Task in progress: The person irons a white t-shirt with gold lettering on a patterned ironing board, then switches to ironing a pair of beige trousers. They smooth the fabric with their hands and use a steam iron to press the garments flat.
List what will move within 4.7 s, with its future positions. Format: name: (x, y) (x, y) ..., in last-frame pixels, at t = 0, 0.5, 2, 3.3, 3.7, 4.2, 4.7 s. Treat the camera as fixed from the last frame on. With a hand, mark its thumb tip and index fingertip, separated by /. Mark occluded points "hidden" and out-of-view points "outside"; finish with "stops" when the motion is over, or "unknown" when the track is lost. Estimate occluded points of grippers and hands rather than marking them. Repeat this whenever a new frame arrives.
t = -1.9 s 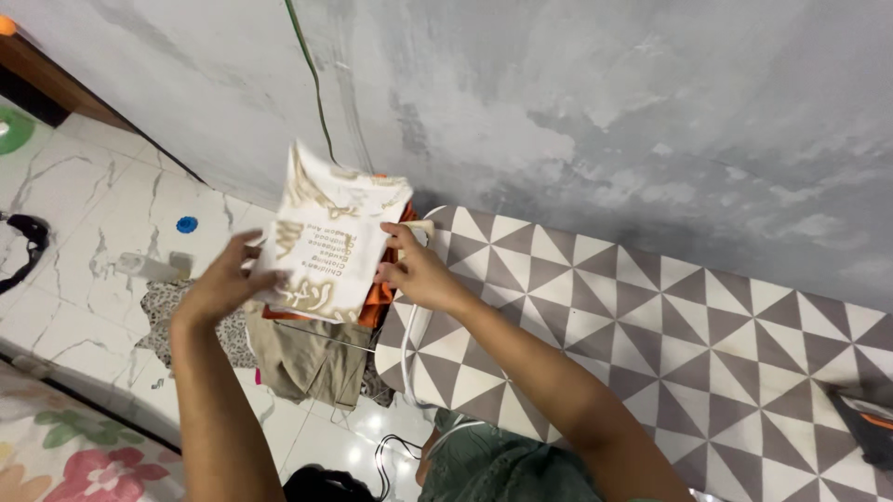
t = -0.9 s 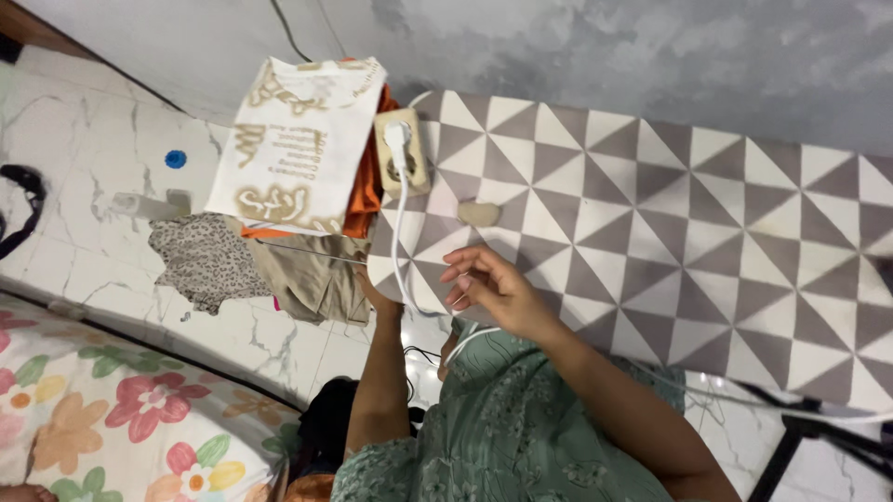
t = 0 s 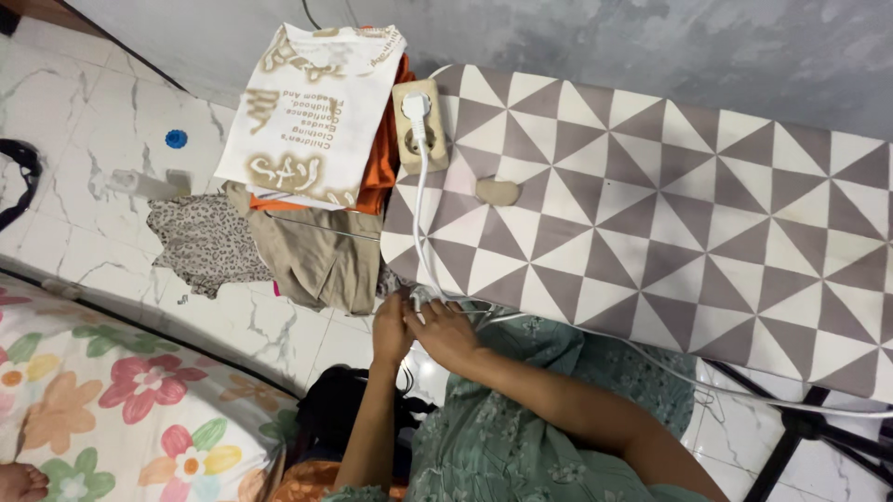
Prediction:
beige trousers: (321, 258) (320, 256) (472, 307) (572, 365) (654, 368) (684, 405) (680, 407)
thin grey cable: (467, 312) (457, 315) (637, 384) (818, 414) (802, 413) (866, 455) (778, 421)
white iron power cord: (453, 304) (457, 306) (538, 335) (700, 372) (698, 375) (676, 366) (604, 364)
left hand: (412, 307)/(408, 291) (347, 283)/(354, 282) (409, 346)/(413, 334) (478, 313)/(482, 329) (495, 316)/(496, 331) (503, 319)/(506, 328) (517, 322)/(517, 333)
right hand: (416, 325)/(405, 299) (456, 344)/(445, 319) (730, 413)/(750, 390) (821, 425)/(795, 416) (759, 387)/(747, 378) (866, 426)/(835, 415) (732, 400)/(713, 392)

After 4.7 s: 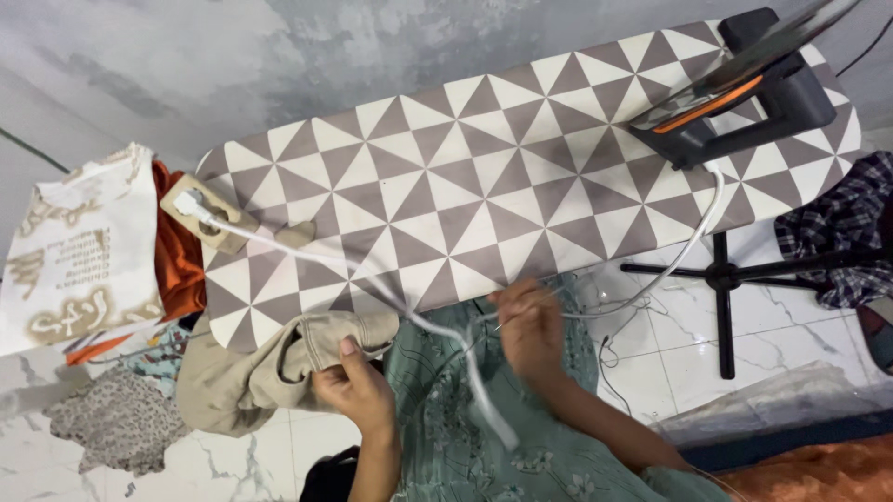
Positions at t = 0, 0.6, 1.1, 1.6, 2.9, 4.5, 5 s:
beige trousers: (272, 370) (285, 378) (321, 368) (333, 357) (235, 408) hidden outside
thin grey cable: (537, 314) (690, 340) (718, 459) (676, 342) (633, 334) stops
left hand: (344, 345)/(356, 353) (365, 368)/(374, 380) (353, 374)/(344, 378) (352, 362)/(349, 368) (278, 438)/(273, 422) unknown
right hand: (530, 312)/(516, 314) (740, 338)/(691, 358) (800, 414)/(782, 410) (667, 336)/(662, 332) (303, 415)/(268, 381) unknown

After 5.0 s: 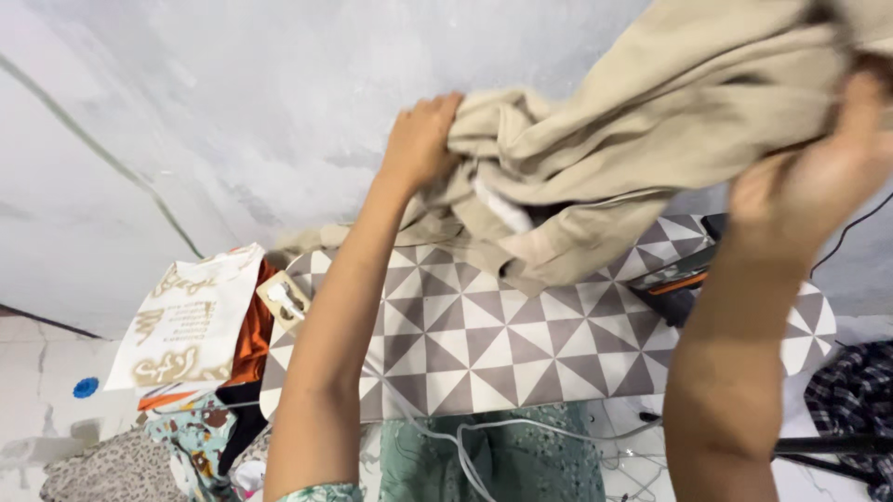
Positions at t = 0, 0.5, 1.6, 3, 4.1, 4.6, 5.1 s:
beige trousers: (614, 146) (527, 194) (458, 273) (483, 277) (490, 276) (493, 277) (496, 280)
left hand: (461, 155)/(461, 97) (491, 196)/(488, 155) (342, 237)/(323, 217) (450, 317)/(453, 294) (482, 324)/(491, 292) (472, 307)/(500, 276) (489, 330)/(507, 289)
right hand: (843, 70)/(846, 22) (537, 195)/(554, 166) (581, 286)/(598, 258) (509, 371)/(498, 359) (684, 326)/(674, 330) (586, 352)/(593, 327) (494, 349)/(516, 334)

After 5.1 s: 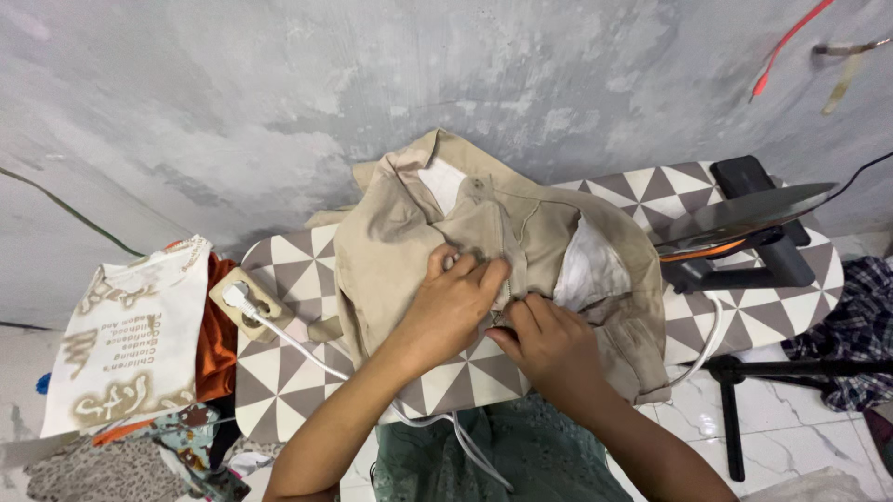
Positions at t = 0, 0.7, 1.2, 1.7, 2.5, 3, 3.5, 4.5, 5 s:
beige trousers: (488, 251) (475, 249) (490, 275) (488, 279) (440, 299) (425, 303) (435, 314) (436, 294) (436, 292)
left hand: (482, 312)/(502, 265) (512, 322)/(486, 296) (541, 309)/(536, 304) (569, 307)/(580, 290) (408, 353)/(402, 327) (345, 370)/(350, 358) (425, 409)/(431, 387) (563, 350)/(560, 322) (561, 315)/(541, 322)
right hand: (489, 334)/(514, 317) (527, 309)/(540, 305) (601, 307)/(610, 308) (600, 325)/(606, 326) (538, 349)/(554, 351) (543, 370)/(556, 368) (535, 405)/(549, 410) (575, 385)/(570, 367) (557, 333)/(568, 331)

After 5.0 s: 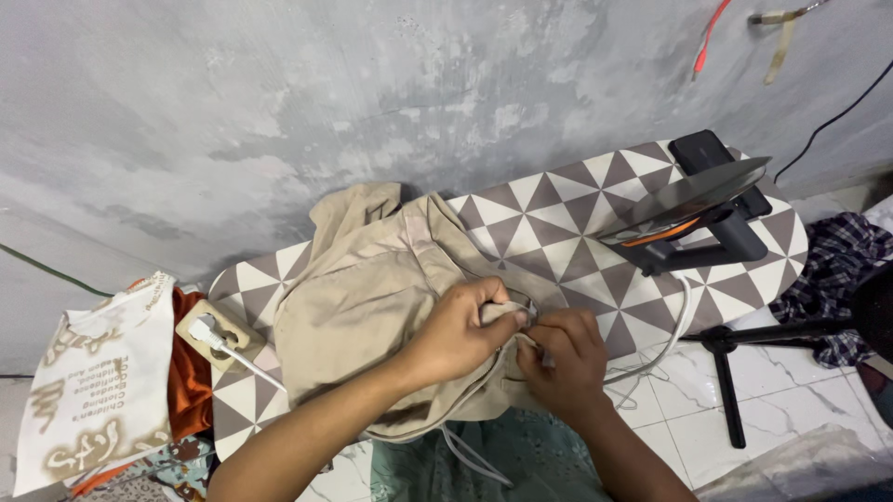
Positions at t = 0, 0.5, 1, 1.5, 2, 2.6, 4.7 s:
beige trousers: (398, 307) (395, 308) (391, 307) (392, 305) (396, 302) (429, 326) (302, 44)
left hand: (522, 317)/(503, 326) (524, 310)/(501, 318) (499, 340)/(493, 324) (499, 342)/(496, 333) (485, 365)/(469, 354) (365, 326)/(358, 314) outside
right hand: (522, 335)/(530, 332) (514, 332)/(526, 313) (519, 340)/(513, 320) (522, 345)/(524, 340) (516, 380)/(514, 330) (586, 402)/(580, 402) unknown

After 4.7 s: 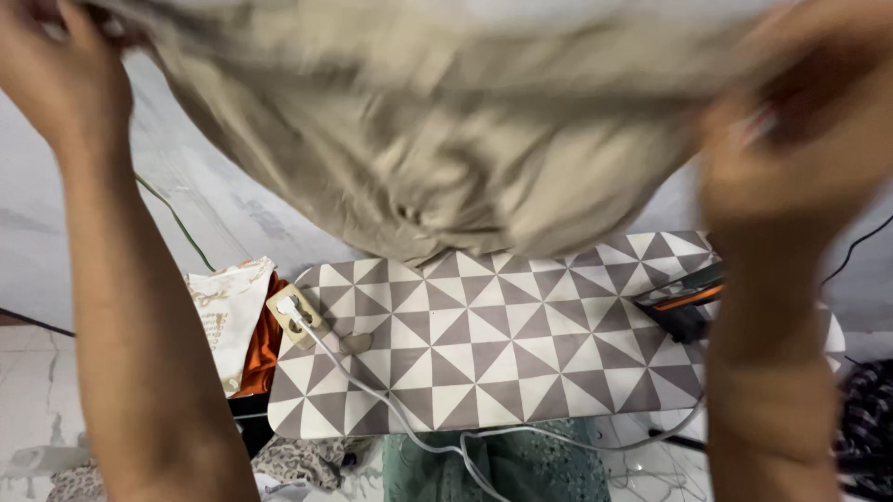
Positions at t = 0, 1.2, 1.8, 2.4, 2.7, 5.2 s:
beige trousers: (433, 125) (387, 360) (299, 258) (280, 359) (282, 362) (382, 366)
left hand: (95, 54)/(96, 68) (376, 480)/(347, 451) (83, 292)/(112, 262) (19, 365)/(30, 340) (58, 429)/(51, 410) (224, 365)/(184, 333)

